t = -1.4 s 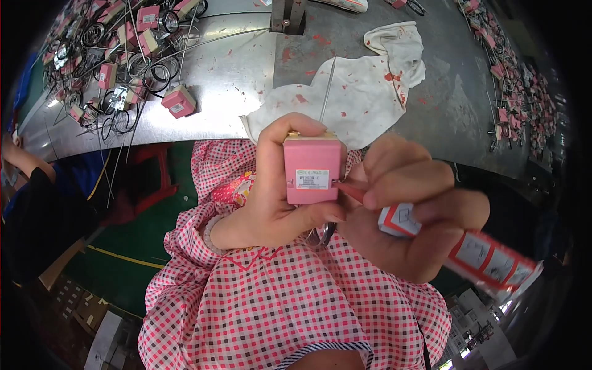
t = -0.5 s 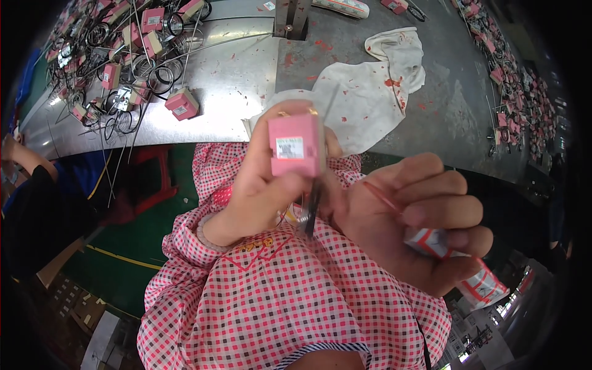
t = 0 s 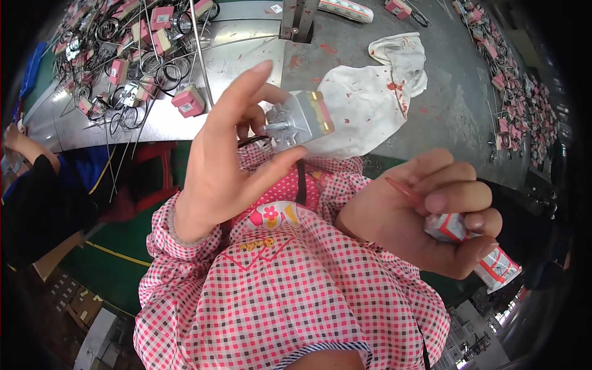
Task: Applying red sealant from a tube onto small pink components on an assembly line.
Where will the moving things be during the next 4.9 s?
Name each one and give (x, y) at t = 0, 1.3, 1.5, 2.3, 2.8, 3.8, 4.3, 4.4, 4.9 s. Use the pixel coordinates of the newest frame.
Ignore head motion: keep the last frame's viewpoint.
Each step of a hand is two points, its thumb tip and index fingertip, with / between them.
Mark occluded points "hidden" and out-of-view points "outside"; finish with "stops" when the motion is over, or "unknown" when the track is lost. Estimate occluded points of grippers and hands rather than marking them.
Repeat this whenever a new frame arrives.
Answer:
red and white sealant tube with nozzle: (470, 244) (433, 210) (435, 208) (433, 205) (434, 205) (431, 163) (452, 151) (457, 154) (467, 186)
pink thermostat with coiled probe: (301, 118) (331, 140) (333, 139) (332, 133) (330, 127) (260, 113) (65, 32) outside hidden
left hand: (300, 155)/(259, 63) (314, 172)/(336, 124) (316, 170)/(337, 124) (312, 164)/(329, 124) (311, 167)/(334, 116) (253, 136)/(227, 68) unknown
right hand: (492, 250)/(470, 223) (389, 167)/(367, 145) (381, 161)/(360, 143) (392, 161)/(363, 155) (411, 167)/(376, 166) (421, 127)/(393, 125) (441, 119)/(427, 119) (447, 126)/(434, 125) (467, 164)/(457, 161)

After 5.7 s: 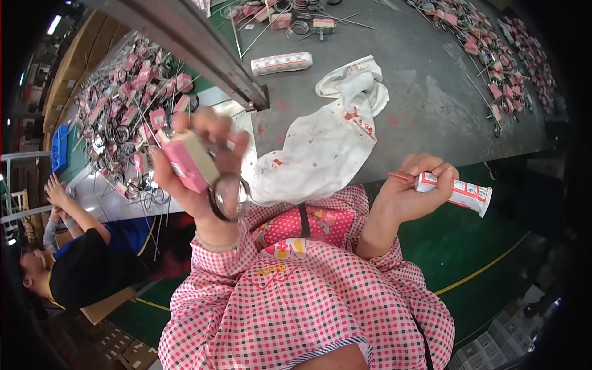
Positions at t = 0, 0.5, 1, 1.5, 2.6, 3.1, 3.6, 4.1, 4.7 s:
red and white sealant tube with nozzle: (453, 191) (371, 235) (330, 237) (318, 230) (291, 273) (340, 267) (357, 250) (313, 216) (296, 189)
pink thermostat with coiled probe: (190, 161) (278, 221) (261, 223) (261, 220) (258, 214) (254, 206) (258, 191) hidden hidden
left hand: (149, 156)/(182, 127) (243, 198)/(277, 196) (223, 202)/(260, 198) (224, 200)/(261, 195) (224, 196)/(256, 190) (249, 220)/(240, 176) (268, 205)/(208, 167) (281, 214)/(220, 184) (281, 213)/(255, 177)
right hand: (452, 168)/(437, 174) (382, 224)/(348, 224) (338, 230)/(312, 224) (320, 224)/(305, 218) (278, 268)/(292, 248) (362, 272)/(330, 248) (378, 242)/(343, 224) (290, 194)/(295, 186) (260, 176)/(270, 167)

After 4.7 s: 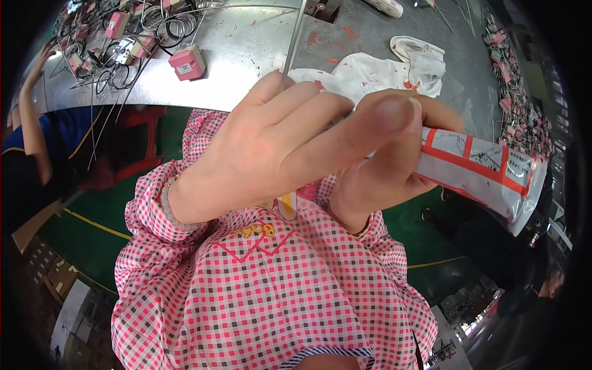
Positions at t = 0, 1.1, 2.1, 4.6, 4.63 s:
red and white sealant tube with nozzle: (455, 165) (451, 164) (446, 155) (465, 247) (466, 245)
pink thermostat with coiled probe: hidden outside outside (326, 167) (327, 166)
left hand: (323, 156)/(363, 100) (318, 153)/(376, 58) (318, 150)/(358, 43) (277, 95)/(358, 121) (278, 105)/(359, 128)
right hand: (397, 109)/(407, 105) (394, 104)/(407, 110) (389, 99)/(405, 98) (473, 230)/(460, 221) (474, 228)/(462, 220)

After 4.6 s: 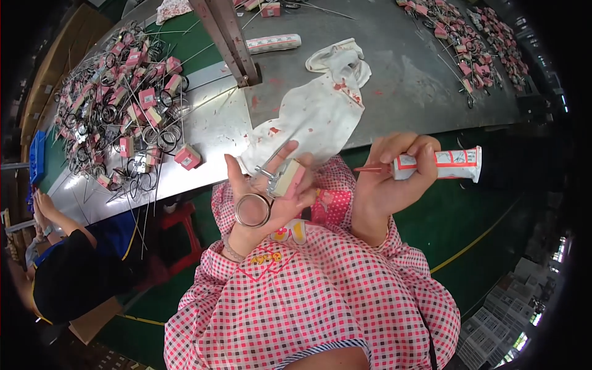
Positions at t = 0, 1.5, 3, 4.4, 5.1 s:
red and white sealant tube with nozzle: (438, 166) (360, 109) (353, 118) (366, 162) (366, 149)
pink thermostat with coiled probe: (288, 179) (278, 167) (281, 174) (280, 172) (279, 165)
left hand: (237, 157)/(297, 143) (244, 179)/(282, 132) (252, 183)/(283, 133) (254, 181)/(282, 132) (259, 166)/(278, 132)
right hand: (433, 146)/(416, 149) (366, 95)/(344, 104) (363, 107)/(336, 114) (376, 170)/(348, 157) (389, 155)/(350, 137)

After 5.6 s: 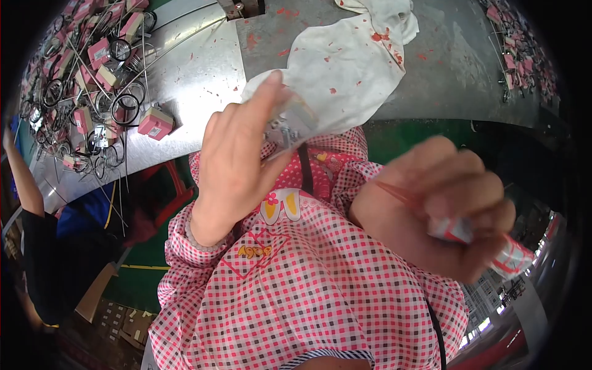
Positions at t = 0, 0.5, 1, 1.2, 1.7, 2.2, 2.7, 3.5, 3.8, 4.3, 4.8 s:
red and white sealant tube with nozzle: (481, 242) (446, 188) (439, 180) (436, 183) (433, 184) (435, 181) (432, 178) (439, 176) (441, 162) (493, 207) (488, 153)
pink thermostat with coiled probe: (291, 122) (316, 137) (314, 130) (314, 130) (313, 130) (313, 128) (312, 128) (312, 130) (310, 125) (64, 125) hidden
left hand: (281, 144)/(270, 72) (297, 161)/(294, 80) (301, 158)/(294, 74) (305, 160)/(290, 75) (299, 160)/(289, 77) (300, 158)/(288, 74) (302, 154)/(288, 73) (303, 157)/(284, 71) (300, 151)/(280, 64) (76, 120)/(37, 123) unknown
right hand: (504, 251)/(488, 220) (402, 155)/(380, 157) (389, 152)/(384, 142) (399, 151)/(388, 136) (392, 148)/(385, 134) (356, 137)/(384, 131) (356, 133)/(383, 129) (380, 142)/(366, 153) (398, 130)/(373, 136) (502, 197)/(479, 170) (486, 132)/(466, 126)

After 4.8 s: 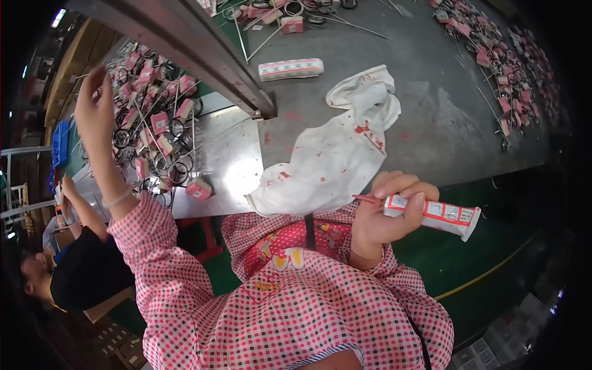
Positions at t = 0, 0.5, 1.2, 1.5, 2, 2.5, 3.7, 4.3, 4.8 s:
red and white sealant tube with nozzle: (432, 214) (444, 184) (438, 168) (439, 170) (436, 168) (429, 159) (380, 233) (367, 229) (360, 230)
pink thermostat with coiled probe: hidden (248, 15) (221, 52) (235, 62) (242, 68) hidden (288, 214) stops
pink thermostat with coiled probe: (271, 16) (271, 16) (271, 16) (243, 30) (269, 31) (269, 31) hidden hidden hidden
left hand: (108, 77)/(103, 68) (238, 13)/(234, 10) (215, 37)/(218, 25) (226, 33)/(237, 21) (246, 50)/(232, 59) (158, 70)/(159, 63) (308, 237)/(303, 205) (309, 236)/(302, 199) (309, 235)/(300, 198)
right hand: (427, 196)/(410, 195) (432, 164)/(425, 168) (430, 149)/(419, 155) (431, 153)/(419, 158) (427, 150)/(415, 158) (426, 146)/(412, 153) (365, 219)/(358, 208) (341, 216)/(343, 202) (327, 216)/(334, 203)

